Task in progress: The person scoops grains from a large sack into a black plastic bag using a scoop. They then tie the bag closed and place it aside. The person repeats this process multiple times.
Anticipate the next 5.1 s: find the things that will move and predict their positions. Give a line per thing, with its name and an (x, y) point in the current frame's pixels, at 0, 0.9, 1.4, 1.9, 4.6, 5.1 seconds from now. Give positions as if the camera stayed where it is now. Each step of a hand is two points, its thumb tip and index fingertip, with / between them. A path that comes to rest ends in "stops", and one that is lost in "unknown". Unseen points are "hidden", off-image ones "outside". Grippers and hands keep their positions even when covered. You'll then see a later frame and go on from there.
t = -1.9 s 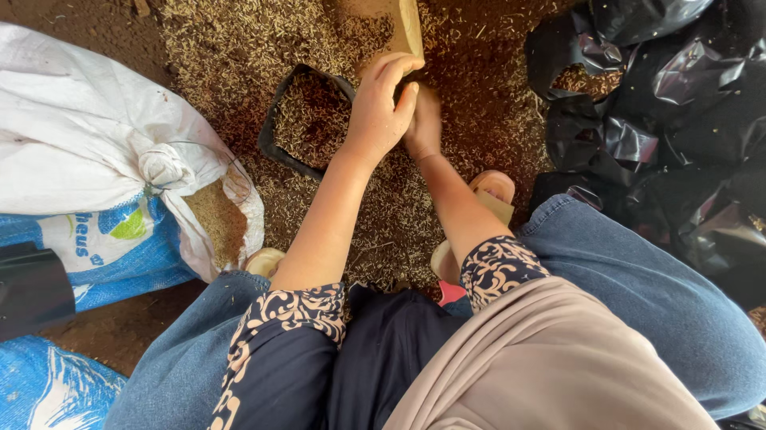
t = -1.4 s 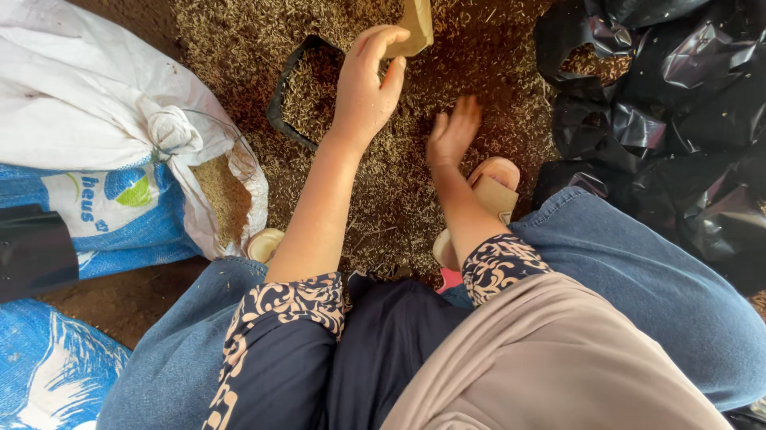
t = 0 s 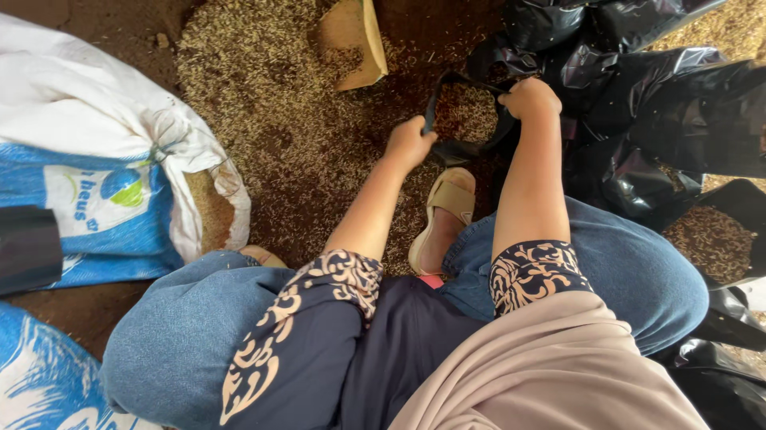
black plastic bag filled with soil and husks: (467, 116) (456, 139) stops
left hand: (438, 137)/(427, 135) (400, 84)/(383, 63) (347, 131)/(338, 128) (315, 230)/(311, 229) (306, 189)/(251, 159) (310, 190)/(254, 157)

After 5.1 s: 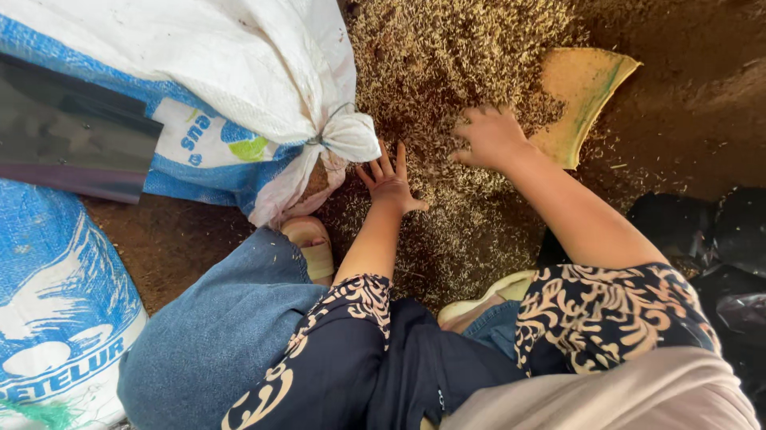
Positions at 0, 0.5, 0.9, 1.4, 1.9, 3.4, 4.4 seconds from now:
yellowish plastic scoop: (579, 102) (579, 102) (579, 102) (579, 102) (579, 102) (579, 102) (528, 87)
left hand: (426, 209)/(397, 141) (424, 204)/(401, 164) (425, 195)/(428, 192) (403, 163)/(404, 155) (458, 140)/(462, 138) (430, 276)/(424, 270) (483, 183)/(474, 141)
right hand: (446, 150)/(449, 124) (424, 158)/(411, 147) (488, 140)/(486, 135) (433, 211)/(433, 199) (499, 142)/(493, 135) (569, 124)/(614, 110) (527, 134)/(581, 71)

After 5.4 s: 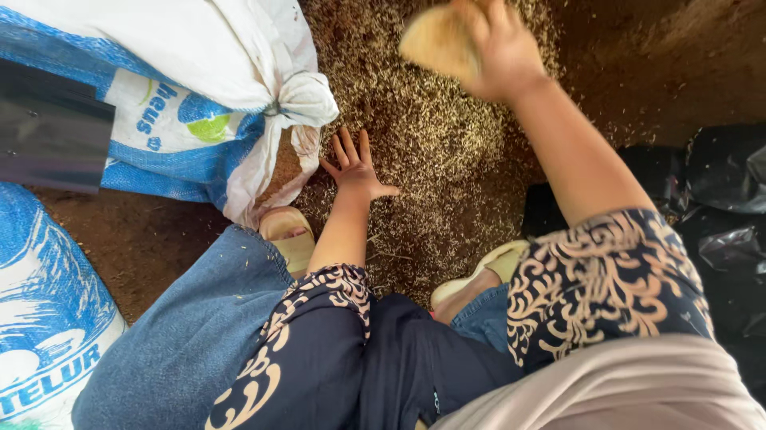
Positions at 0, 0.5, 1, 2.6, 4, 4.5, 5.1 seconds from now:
yellowish plastic scoop: (440, 43) outside hidden hidden (544, 53) stops
left hand: (398, 193)/(360, 126) (398, 189)/(359, 121) (396, 188)/(359, 123) (383, 159)/(361, 117) (370, 114)/(360, 91) (318, 126)/(314, 129) (323, 123)/(318, 124)
right hand: (480, 70)/(471, 6) outside unknown

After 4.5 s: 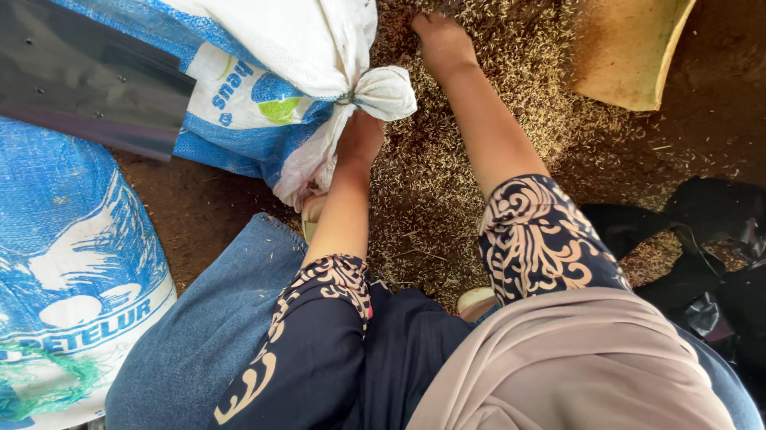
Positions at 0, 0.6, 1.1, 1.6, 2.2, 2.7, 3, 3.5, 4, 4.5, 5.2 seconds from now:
empty black plastic bag: (90, 79) (90, 79) (90, 79) (90, 79) (90, 79) (90, 79) (90, 79) (90, 79) (90, 79) (90, 79) (71, 75)
left hand: (377, 116)/(371, 119) (383, 114)/(377, 115) (363, 116)/(369, 102) (366, 107)/(360, 93) (430, 135)/(424, 101) (460, 89)/(442, 56) (429, 63)/(450, 24) (499, 108)/(500, 88) (487, 127)/(483, 122) (500, 113)/(493, 100) (169, 111)/(171, 134)
right hand: (434, 47)/(422, 28) (502, 113)/(505, 110) (404, 133)/(409, 101) (409, 116)/(411, 79) (515, 145)/(508, 124) (535, 131)/(529, 105) (535, 126)/(523, 108) (509, 96)/(507, 76) (537, 119)/(529, 98) (526, 136)/(517, 120) (469, 137)/(472, 129)

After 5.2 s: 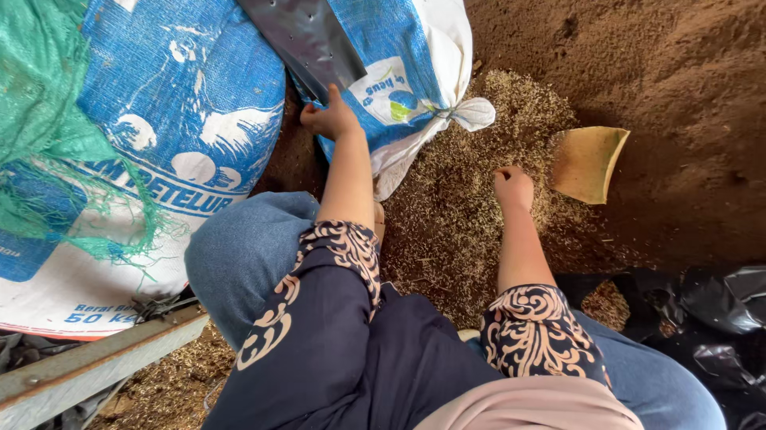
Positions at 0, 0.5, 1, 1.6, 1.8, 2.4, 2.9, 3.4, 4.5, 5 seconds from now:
empty black plastic bag: (305, 42) (339, 35) (580, 172) (599, 184) (570, 196) (572, 169) (561, 187) (571, 209) (576, 161) (608, 175)
left hand: (330, 87)/(313, 104) (395, 88)/(389, 81) (556, 193)/(559, 177) (585, 175)/(573, 183) (582, 182)/(572, 185) (577, 194)/(566, 196) (549, 162)/(545, 163) (578, 184)/(566, 179) (543, 138)/(545, 148) (569, 186)/(582, 173)
right hand: (500, 174)/(500, 173) (517, 139)/(509, 141) (613, 156)/(596, 157) (601, 199)/(601, 189) (601, 196)/(596, 191) (590, 186)/(581, 187) (580, 190)/(577, 186) (597, 178)/(597, 178) (555, 189)/(549, 175) (592, 174)/(585, 174)

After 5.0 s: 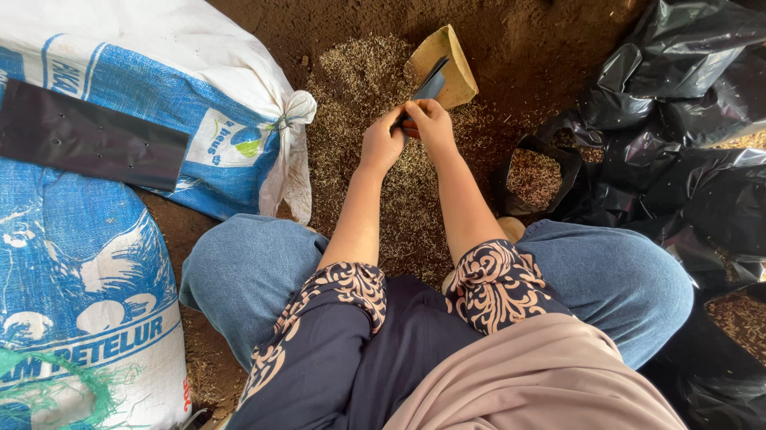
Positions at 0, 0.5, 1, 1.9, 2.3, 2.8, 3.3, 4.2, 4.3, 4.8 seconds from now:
empty black plastic bag: (421, 96) (401, 110) (398, 122) (410, 105) (383, 90) (427, 111) (406, 126) (417, 129) (417, 126) (414, 144)
left hand: (400, 125)/(404, 108) (396, 109)/(395, 112) (393, 109)/(396, 114) (395, 123)/(392, 129) (395, 129)/(390, 135) (400, 147)/(394, 149) (391, 114)/(385, 114) (396, 129)/(392, 125) (385, 132)/(385, 128) (397, 142)/(391, 120)
right hand: (410, 104)/(410, 106) (395, 121)/(399, 113) (394, 122)/(399, 107) (433, 105)/(433, 110) (405, 124)/(412, 131) (430, 111)/(437, 100) (414, 128)/(410, 123) (439, 123)/(436, 105) (453, 126)/(451, 105) (434, 119)/(424, 99)

